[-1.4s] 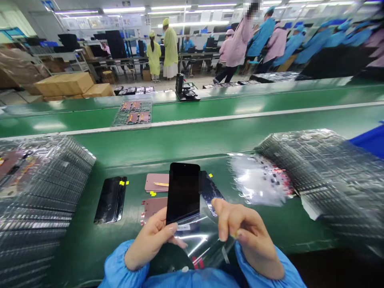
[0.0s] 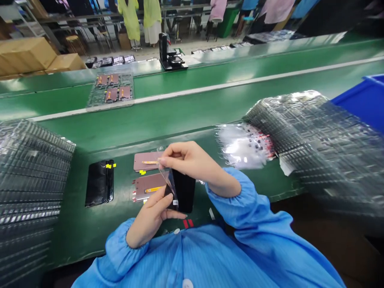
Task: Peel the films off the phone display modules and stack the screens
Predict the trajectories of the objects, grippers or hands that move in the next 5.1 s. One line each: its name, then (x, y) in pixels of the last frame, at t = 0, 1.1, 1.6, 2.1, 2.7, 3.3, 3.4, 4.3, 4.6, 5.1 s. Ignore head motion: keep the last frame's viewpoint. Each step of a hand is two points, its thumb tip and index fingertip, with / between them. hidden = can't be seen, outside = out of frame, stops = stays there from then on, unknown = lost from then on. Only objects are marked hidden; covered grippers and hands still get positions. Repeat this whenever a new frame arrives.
black phone screen with clear film: (181, 188) (118, 182) (98, 186) stops
black phone screen with clear film: (196, 162) (196, 162) (195, 165) (198, 156) (176, 172) (147, 163) (149, 168) (156, 169) (146, 161) hidden
left hand: (174, 195)/(182, 186) (113, 187)/(114, 175) (97, 188)/(90, 182) (129, 180)/(125, 171) (176, 192)/(180, 186) (161, 186)/(166, 179) (164, 193)/(170, 182) (169, 205)/(177, 195) (161, 181)/(166, 177) (170, 188)/(180, 185)
right hand: (158, 162)/(163, 168) (178, 170)/(179, 169) (199, 167)/(209, 161) (200, 155)/(204, 165) (188, 151)/(188, 156) (197, 207)/(196, 216) (213, 190)/(210, 200) (219, 183)/(216, 192) (183, 195)/(183, 200) (161, 143)/(166, 152)

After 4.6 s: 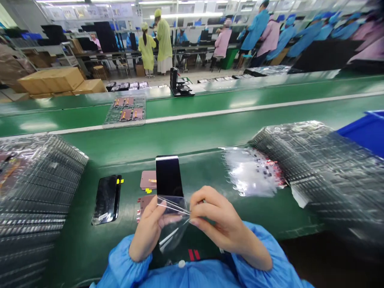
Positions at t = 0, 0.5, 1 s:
black phone screen with clear film: (170, 186) (189, 200) (190, 202)
left hand: (170, 202)/(174, 198) (179, 210)/(189, 208) (179, 212)/(192, 212)
right hand: (193, 220)/(193, 226) (173, 165)/(176, 173) (184, 164)/(187, 173)

